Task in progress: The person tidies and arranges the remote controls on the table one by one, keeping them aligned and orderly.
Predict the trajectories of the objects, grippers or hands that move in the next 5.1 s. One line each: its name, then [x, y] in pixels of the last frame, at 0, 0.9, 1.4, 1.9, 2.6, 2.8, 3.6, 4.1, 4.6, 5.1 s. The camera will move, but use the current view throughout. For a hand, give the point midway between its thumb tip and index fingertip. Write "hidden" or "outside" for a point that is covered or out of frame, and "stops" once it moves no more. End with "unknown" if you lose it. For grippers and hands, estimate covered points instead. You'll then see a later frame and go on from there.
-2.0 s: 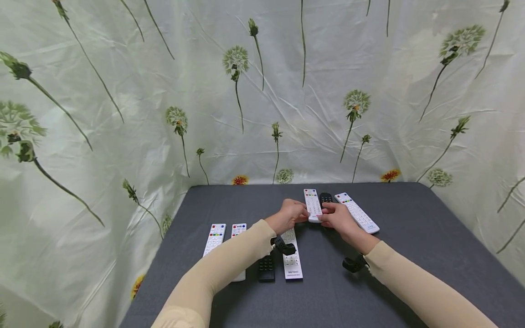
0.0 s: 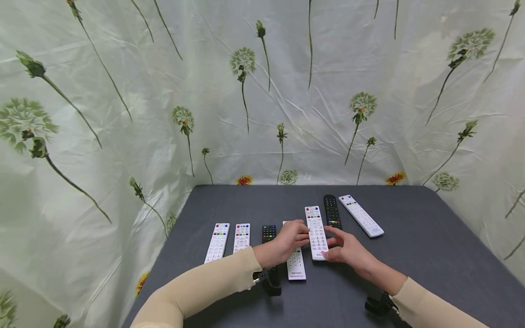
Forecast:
white remote control with red logo: [317, 232] [319, 247] stops
black rounded remote control: [332, 212] [332, 212] [332, 212] [332, 212] [332, 214] [332, 214] [333, 210] [335, 208] [336, 205] [337, 202]
left hand: [304, 228] [305, 226] [306, 227] [313, 215] [332, 209] [333, 211] [330, 210] [325, 207] [315, 199] [314, 197]
right hand: [322, 241] [324, 257] [324, 258] [336, 231] [341, 219] [340, 219] [340, 217] [345, 211] [348, 207] [356, 199]

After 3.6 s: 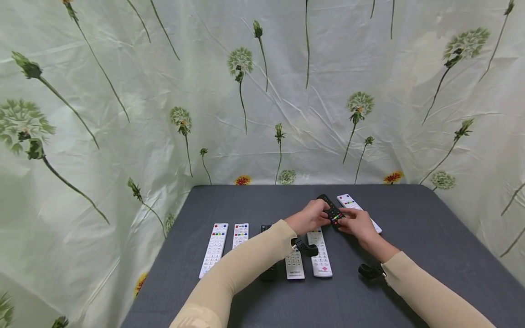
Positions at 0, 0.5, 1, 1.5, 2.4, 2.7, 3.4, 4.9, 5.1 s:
black rounded remote control: [331, 210] [332, 207] [333, 204] [335, 201] [341, 211] [340, 216] [339, 238] [338, 245] [338, 245]
left hand: [328, 209] [323, 206] [313, 198] [313, 196] [323, 222] [323, 229] [315, 226] [315, 219] [315, 204]
right hand: [338, 216] [343, 210] [346, 206] [353, 198] [359, 194] [355, 197] [337, 213] [333, 219] [338, 211]

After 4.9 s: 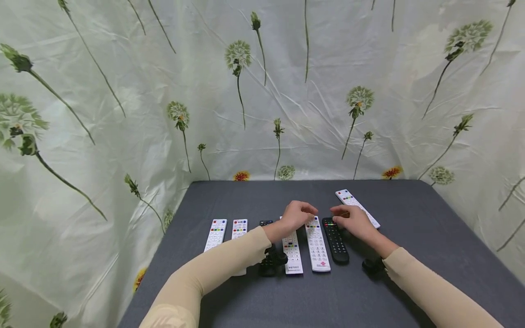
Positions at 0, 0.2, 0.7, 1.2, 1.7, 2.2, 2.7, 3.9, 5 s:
white remote control with colored buttons: [354, 203] [354, 203] [354, 203] [354, 203] [358, 210] [359, 209] [357, 204] [352, 218] [360, 229]
left hand: [314, 215] [314, 200] [333, 192] [342, 201] [349, 206] [349, 206] [349, 206] [338, 194] [340, 203]
right hand: [331, 215] [337, 207] [355, 197] [365, 203] [365, 209] [363, 209] [362, 204] [360, 220] [361, 233]

